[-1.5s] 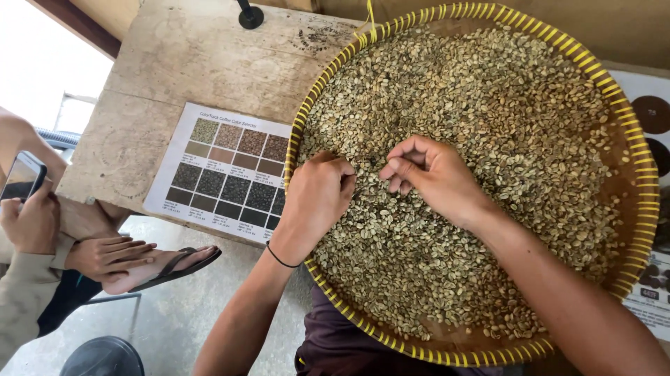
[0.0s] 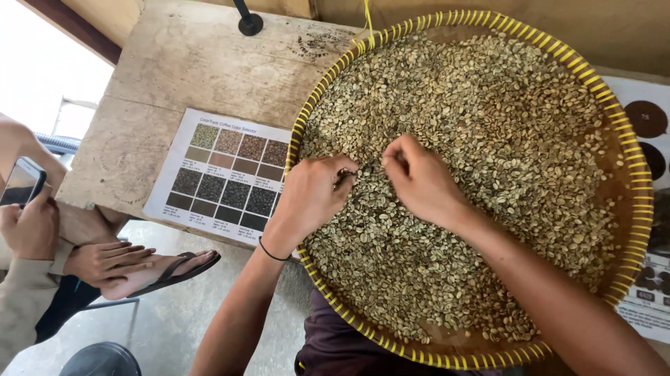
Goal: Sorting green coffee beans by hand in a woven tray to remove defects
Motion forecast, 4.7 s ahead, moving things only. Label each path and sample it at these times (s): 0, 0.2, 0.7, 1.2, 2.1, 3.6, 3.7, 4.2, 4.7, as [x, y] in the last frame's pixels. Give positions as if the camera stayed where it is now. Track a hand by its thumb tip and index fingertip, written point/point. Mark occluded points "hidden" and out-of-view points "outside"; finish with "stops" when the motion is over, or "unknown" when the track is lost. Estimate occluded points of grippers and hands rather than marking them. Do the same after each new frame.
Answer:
left hand: [350, 182]/[357, 174] [353, 180]/[359, 176] [341, 154]/[352, 164] [344, 148]/[354, 156] [355, 186]/[357, 179] [358, 165]/[356, 170] [354, 158]/[355, 167] [346, 162]/[355, 162] [349, 189]/[351, 187]
right hand: [392, 169]/[384, 165] [407, 165]/[398, 164] [387, 181]/[374, 179] [386, 183]/[376, 182] [391, 179]/[381, 176] [383, 186]/[373, 178] [380, 186]/[372, 179] [392, 182]/[389, 181] [396, 177]/[392, 175]

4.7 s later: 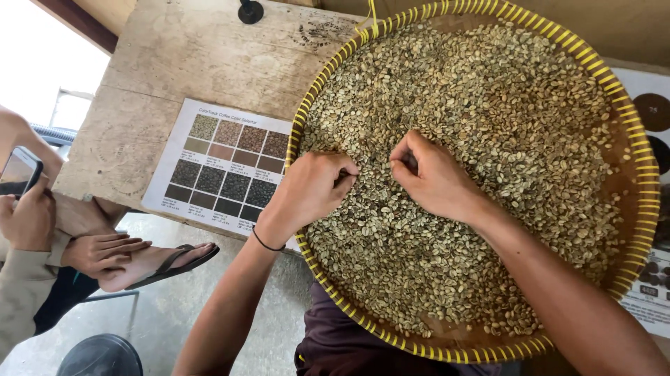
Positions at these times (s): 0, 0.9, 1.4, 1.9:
left hand: [350, 181]/[352, 180] [353, 183]/[355, 178] [356, 180]/[358, 175] [359, 151]/[366, 161]
right hand: [398, 169]/[394, 167] [380, 192]/[372, 187] [404, 183]/[391, 188] [375, 207]/[372, 198]

